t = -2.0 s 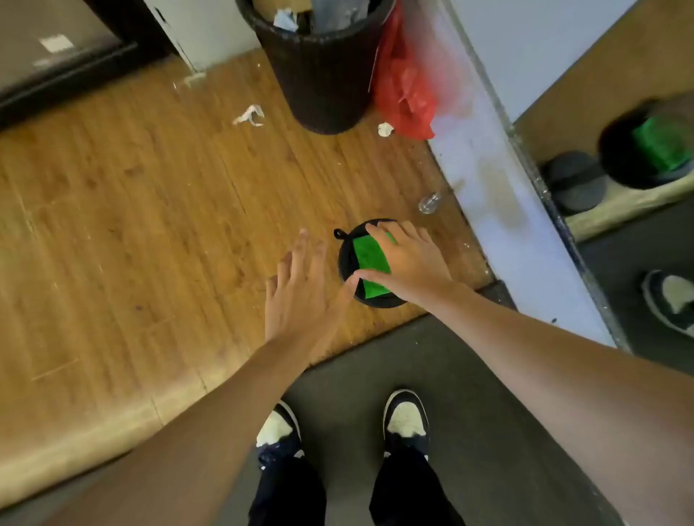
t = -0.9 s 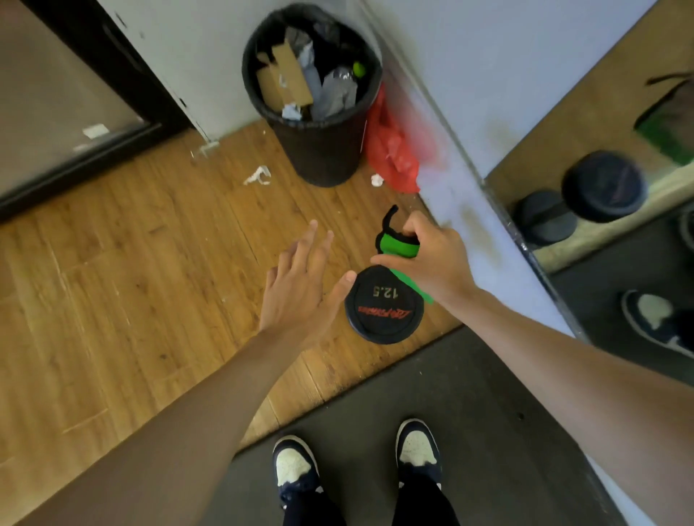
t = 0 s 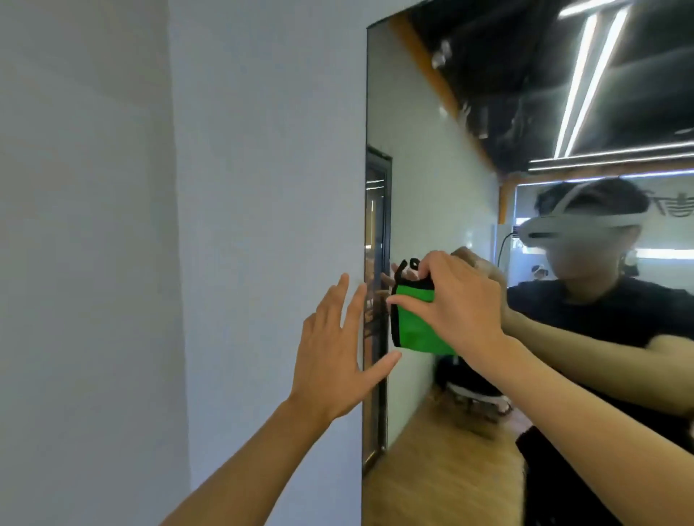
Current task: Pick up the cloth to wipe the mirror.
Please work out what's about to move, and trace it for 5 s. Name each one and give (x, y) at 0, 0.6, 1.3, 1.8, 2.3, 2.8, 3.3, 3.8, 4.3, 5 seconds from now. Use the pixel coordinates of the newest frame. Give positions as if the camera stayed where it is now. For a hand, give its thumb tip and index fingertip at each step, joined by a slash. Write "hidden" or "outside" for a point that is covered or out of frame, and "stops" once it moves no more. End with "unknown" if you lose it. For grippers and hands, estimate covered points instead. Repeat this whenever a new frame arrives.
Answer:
green cloth with black trim: (421, 319) (451, 154) (459, 155) (457, 151) (448, 116) (461, 94) (443, 84) (443, 49) (421, 49) (501, 8)
left hand: (400, 347)/(364, 280) (424, 206)/(402, 155) (411, 218)/(398, 160) (412, 218)/(398, 160) (396, 190)/(375, 131) (396, 190)/(372, 133) (393, 190)/(370, 139) stops
right hand: (388, 297)/(425, 277) (422, 118)/(466, 86) (458, 108)/(479, 95) (439, 158)/(468, 105) (416, 134)/(451, 74) (431, 109)/(455, 52) (416, 99)/(426, 43) (421, 60)/(428, 6) (399, 59)/(406, 6) (471, 21)/outside

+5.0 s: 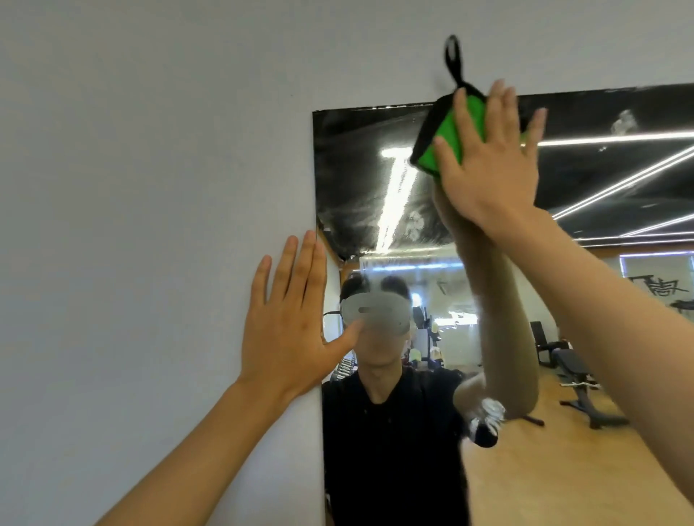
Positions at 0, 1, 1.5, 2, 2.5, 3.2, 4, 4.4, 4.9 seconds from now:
green cloth with black trim: (458, 134) (376, 153) (382, 159) (376, 223) (357, 201) (346, 254) (410, 135) (404, 138) (389, 135)
left hand: (360, 309)/(318, 242) (359, 309)/(316, 242) (358, 313)/(315, 242) (356, 313)/(315, 242) (358, 312)/(314, 241) (374, 328)/(316, 241) (366, 322)/(331, 246) (358, 318)/(328, 247) (361, 315)/(327, 245)
right hand: (440, 138)/(464, 92) (349, 149)/(375, 101) (358, 161)/(375, 111) (361, 230)/(366, 178) (341, 204)/(344, 154) (332, 271)/(326, 225) (389, 131)/(413, 88) (389, 144)/(389, 98) (372, 132)/(386, 87)

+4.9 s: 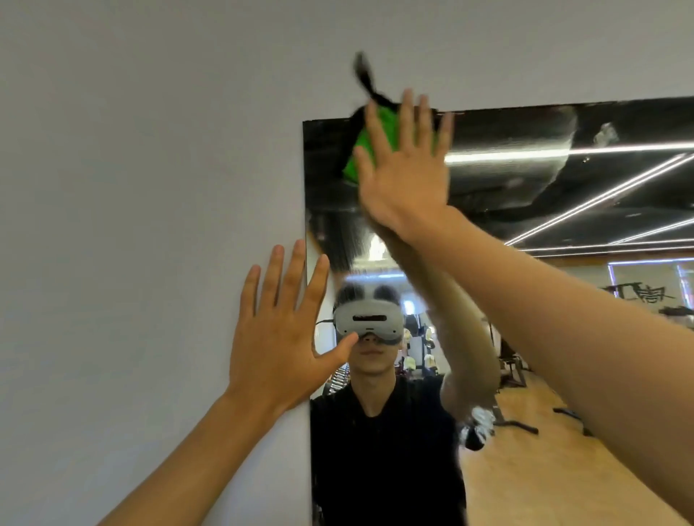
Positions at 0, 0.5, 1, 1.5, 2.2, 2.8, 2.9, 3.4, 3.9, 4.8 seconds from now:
green cloth with black trim: (378, 144) (537, 151) (360, 225) (435, 182) (450, 196) (501, 146) (427, 144) (503, 132) (400, 167) (366, 250)
right hand: (361, 142)/(375, 97) (521, 157)/(531, 114) (343, 243)/(332, 197) (407, 185)/(429, 138) (421, 204)/(445, 157) (482, 146)/(515, 112) (403, 148)/(431, 111) (486, 138)/(501, 100) (381, 176)/(378, 133) (347, 270)/(345, 225)

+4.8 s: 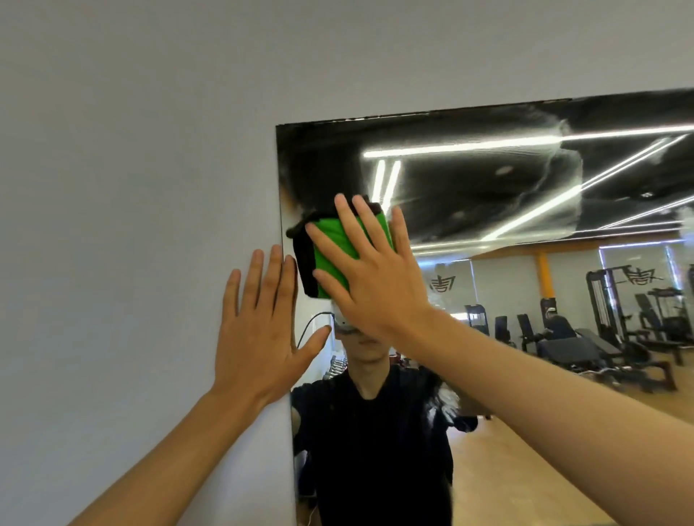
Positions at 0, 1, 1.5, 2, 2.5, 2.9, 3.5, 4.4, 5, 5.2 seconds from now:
green cloth with black trim: (339, 247) (301, 180) (386, 150) (423, 193) (450, 179) (452, 176) (539, 125) (496, 198) (634, 175) (486, 212)
left hand: (325, 317)/(284, 255) (322, 319)/(287, 256) (325, 317)/(289, 256) (324, 319)/(290, 256) (324, 318)/(286, 254) (443, 291)/(395, 223) (443, 292)/(402, 225) (444, 288)/(401, 226) (436, 290)/(399, 226) (436, 290)/(400, 226)
right hand: (322, 267)/(319, 223) (278, 195)/(280, 148) (359, 157)/(377, 118) (406, 209)/(411, 165) (429, 193)/(436, 147) (427, 192)/(434, 145) (518, 135)/(536, 95) (473, 217)/(478, 169) (611, 179)/(641, 143) (461, 232)/(469, 185)

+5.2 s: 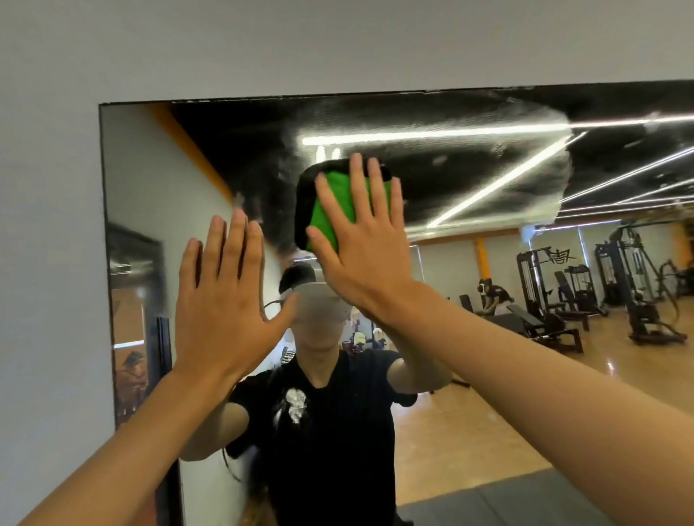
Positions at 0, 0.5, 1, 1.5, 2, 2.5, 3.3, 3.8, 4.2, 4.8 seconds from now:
green cloth with black trim: (339, 205) (521, 136) (483, 132) (368, 151) (459, 103) (408, 136) (518, 181) (352, 232) (550, 197) (409, 137)
right hand: (313, 226)/(325, 177) (501, 138)/(534, 110) (467, 144)/(477, 106) (346, 172)/(352, 119) (424, 100)/(457, 72) (390, 152)/(394, 108) (513, 186)/(516, 152) (341, 256)/(336, 208) (530, 200)/(556, 168) (394, 153)/(400, 111)

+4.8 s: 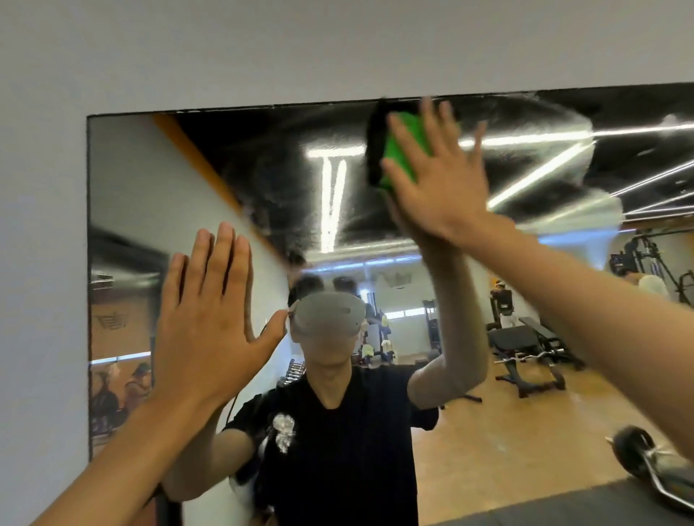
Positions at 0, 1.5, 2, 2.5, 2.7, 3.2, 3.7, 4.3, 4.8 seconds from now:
green cloth with black trim: (407, 145) (314, 181) (388, 151) (550, 121) (401, 122) (547, 106) (471, 185) (563, 165) (565, 163)
left hand: (279, 304)/(235, 235) (278, 305)/(235, 234) (286, 303)/(236, 233) (287, 304)/(234, 235) (288, 305)/(235, 234) (284, 303)/(234, 235) (282, 306)/(234, 235) (385, 251)/(330, 193) (505, 237)/(466, 169)
right hand: (390, 161)/(397, 118) (300, 203)/(295, 151) (359, 167)/(375, 120) (528, 125)/(554, 97) (374, 136)/(389, 91) (526, 112)/(550, 83) (457, 200)/(463, 153) (539, 177)/(559, 137) (541, 176)/(558, 135)

